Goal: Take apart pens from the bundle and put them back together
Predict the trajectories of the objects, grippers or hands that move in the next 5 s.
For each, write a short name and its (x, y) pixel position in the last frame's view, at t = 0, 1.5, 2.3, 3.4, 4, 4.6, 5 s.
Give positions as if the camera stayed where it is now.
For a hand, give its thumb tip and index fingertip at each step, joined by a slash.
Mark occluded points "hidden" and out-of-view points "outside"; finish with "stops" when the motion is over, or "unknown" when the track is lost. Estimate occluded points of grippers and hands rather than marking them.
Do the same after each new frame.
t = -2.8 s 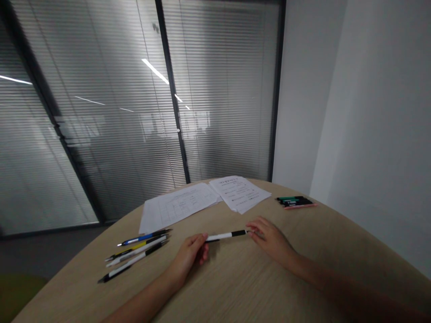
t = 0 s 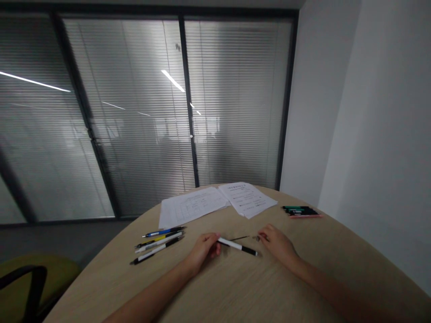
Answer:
white pen barrel: (231, 243) (228, 236) (235, 235) (231, 229) (232, 230) (233, 230) (237, 240)
thin black ink refill: (241, 238) (249, 233) stops
black pen grip sleeve: (249, 250) (245, 237) (251, 234) (260, 228) stops
left hand: (221, 232)/(220, 251) (218, 229)/(219, 244) (220, 231)/(221, 243) (215, 228)/(217, 238) (217, 228)/(219, 239) (218, 230)/(220, 240) (223, 234)/(221, 246)
right hand: (262, 236)/(257, 237) (262, 230)/(257, 230) (256, 233)/(253, 234) (263, 229)/(257, 225) (261, 228)/(254, 225) (261, 226)/(253, 220) (253, 244)/(248, 241)

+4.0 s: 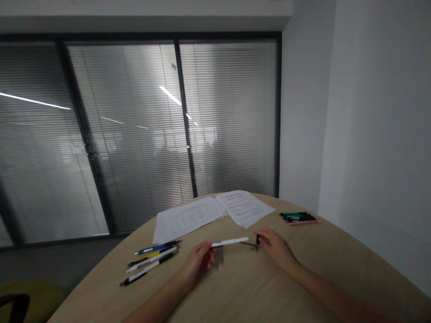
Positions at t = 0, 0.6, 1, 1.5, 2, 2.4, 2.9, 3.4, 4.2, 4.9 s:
white pen barrel: (230, 241) (231, 242) (235, 253) (231, 250) (216, 242) (216, 241) (221, 236) (225, 247) (229, 252) (231, 246)
small translucent pen insert: hidden hidden hidden hidden (243, 263) (243, 263) (243, 263) (243, 263) (242, 249) (241, 238)
left hand: (214, 240)/(216, 252) (215, 242)/(217, 253) (220, 247)/(218, 260) (215, 241)/(216, 248) (207, 227)/(206, 231) (207, 227)/(207, 232) (207, 230)/(208, 231) (210, 242)/(211, 245) (213, 244)/(215, 246) (215, 245)/(217, 247)
right hand: (261, 238)/(253, 235) (260, 236)/(252, 229) (252, 256)/(246, 252) (253, 255)/(246, 249) (253, 253)/(246, 249) (253, 262)/(248, 260) (252, 266)/(247, 264) (263, 244)/(259, 243) (264, 261)/(261, 268) (254, 238)/(259, 240)

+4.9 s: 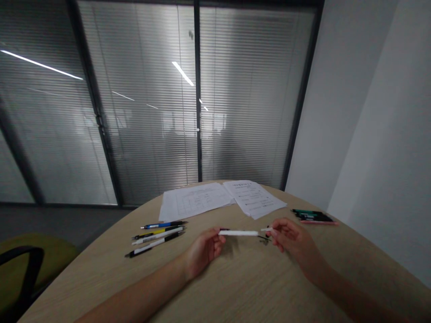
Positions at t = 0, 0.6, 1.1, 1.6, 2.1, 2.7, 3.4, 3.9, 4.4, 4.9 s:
white pen barrel: (238, 233) (238, 233) (246, 238) (247, 251) (241, 237) (235, 229) (235, 229) (235, 229) (239, 233) (233, 229)
thin black ink refill: (262, 237) (262, 237) (262, 237) (262, 237) (262, 237) (256, 235) (261, 238) (261, 238) (272, 211) (273, 222)
left hand: (221, 230)/(224, 232) (221, 230)/(224, 231) (232, 244)/(233, 241) (245, 270)/(244, 282) (242, 260)/(241, 272) (239, 251)/(238, 263) (239, 251)/(238, 264) (238, 250)/(238, 264) (236, 249)/(231, 260) (232, 243)/(228, 250)
right hand: (267, 230)/(271, 233) (267, 239)/(267, 240) (269, 237)/(266, 237) (266, 243)/(262, 243) (274, 226)/(269, 227) (273, 240)/(268, 244) (277, 237)/(276, 243) (276, 237)/(273, 241) (287, 221)/(285, 225) (291, 224)/(292, 232)

